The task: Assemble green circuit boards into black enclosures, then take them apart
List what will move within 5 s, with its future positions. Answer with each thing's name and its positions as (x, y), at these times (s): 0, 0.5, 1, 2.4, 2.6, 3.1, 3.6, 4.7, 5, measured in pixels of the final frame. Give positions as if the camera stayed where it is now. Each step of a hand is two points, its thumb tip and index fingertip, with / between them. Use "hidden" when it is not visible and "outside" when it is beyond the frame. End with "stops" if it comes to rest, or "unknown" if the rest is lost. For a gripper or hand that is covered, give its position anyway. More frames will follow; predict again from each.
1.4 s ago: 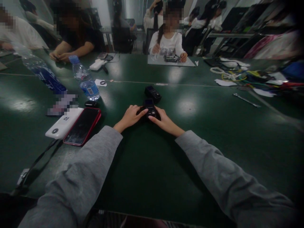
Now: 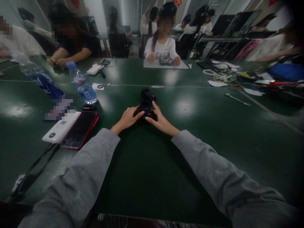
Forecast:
black enclosure cover: (146, 110) (145, 109) (147, 107) (135, 101) (136, 106) (136, 109) (134, 104) stops
black enclosure cover: (149, 96) (149, 96) (149, 96) (149, 96) (149, 96) (149, 96) (149, 96) (154, 103) (152, 105)
left hand: (143, 112)/(141, 106) (143, 112)/(141, 101) (144, 112)/(143, 100) (131, 101)/(130, 94) (132, 105)/(131, 99) (134, 105)/(132, 99) (141, 116)/(144, 105) (142, 117)/(143, 110) (142, 117)/(143, 110)
right hand: (146, 119)/(154, 100) (145, 121)/(149, 101) (145, 121)/(151, 101) (145, 120)/(147, 103) (145, 120)/(147, 103) (146, 119)/(146, 104) (146, 113)/(144, 101) (160, 107)/(156, 105) (159, 110)/(154, 107)

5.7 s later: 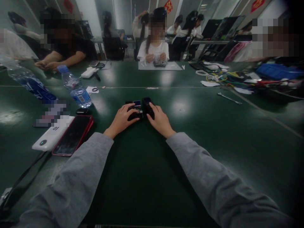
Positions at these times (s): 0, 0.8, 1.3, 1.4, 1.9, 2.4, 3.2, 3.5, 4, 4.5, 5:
black enclosure cover: (148, 106) (167, 100) (159, 105) stops
left hand: (137, 119)/(138, 112) (137, 119)/(138, 112) (137, 119)/(138, 112) (137, 119)/(138, 112) (136, 118)/(137, 111) (136, 119)/(135, 102) (136, 119)/(135, 105) (136, 118)/(138, 110) stops
right hand: (148, 115)/(149, 103) (165, 106)/(169, 96) (160, 106)/(161, 100) (158, 107)/(157, 100) (151, 114)/(150, 108) (149, 114)/(152, 109) (149, 114)/(152, 106) stops

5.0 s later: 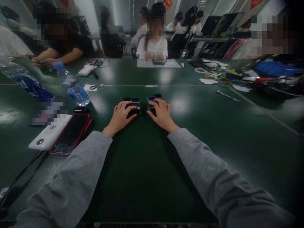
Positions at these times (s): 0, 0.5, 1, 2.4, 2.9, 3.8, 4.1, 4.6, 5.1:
right hand: (149, 111)/(150, 104) (150, 111)/(151, 100) (150, 111)/(153, 98) (150, 111)/(152, 98) (150, 111)/(152, 102) stops

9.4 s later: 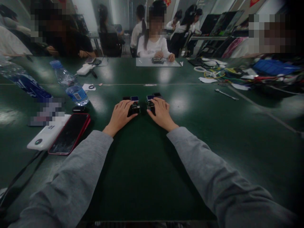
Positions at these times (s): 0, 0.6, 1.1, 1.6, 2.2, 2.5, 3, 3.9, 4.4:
left hand: (136, 114)/(134, 102) (135, 114)/(135, 102) (124, 104)/(127, 100) (117, 109)/(120, 113) (118, 112)/(119, 114) stops
right hand: (149, 110)/(151, 100) (148, 111)/(151, 100) (152, 106)/(154, 98) (163, 99)/(165, 95) (160, 103)/(160, 99) (162, 104)/(161, 101) (150, 109)/(150, 106) (149, 110)/(147, 104) (149, 110)/(147, 104)

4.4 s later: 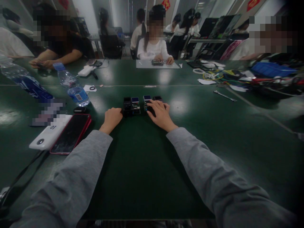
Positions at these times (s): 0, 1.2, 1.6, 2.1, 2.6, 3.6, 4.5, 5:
right hand: (149, 111)/(147, 105) (149, 112)/(148, 106) (155, 107)/(154, 101) (157, 107)/(157, 101) (155, 108)/(154, 101) (166, 101)/(163, 101) (154, 106)/(158, 101) (160, 103)/(161, 100)

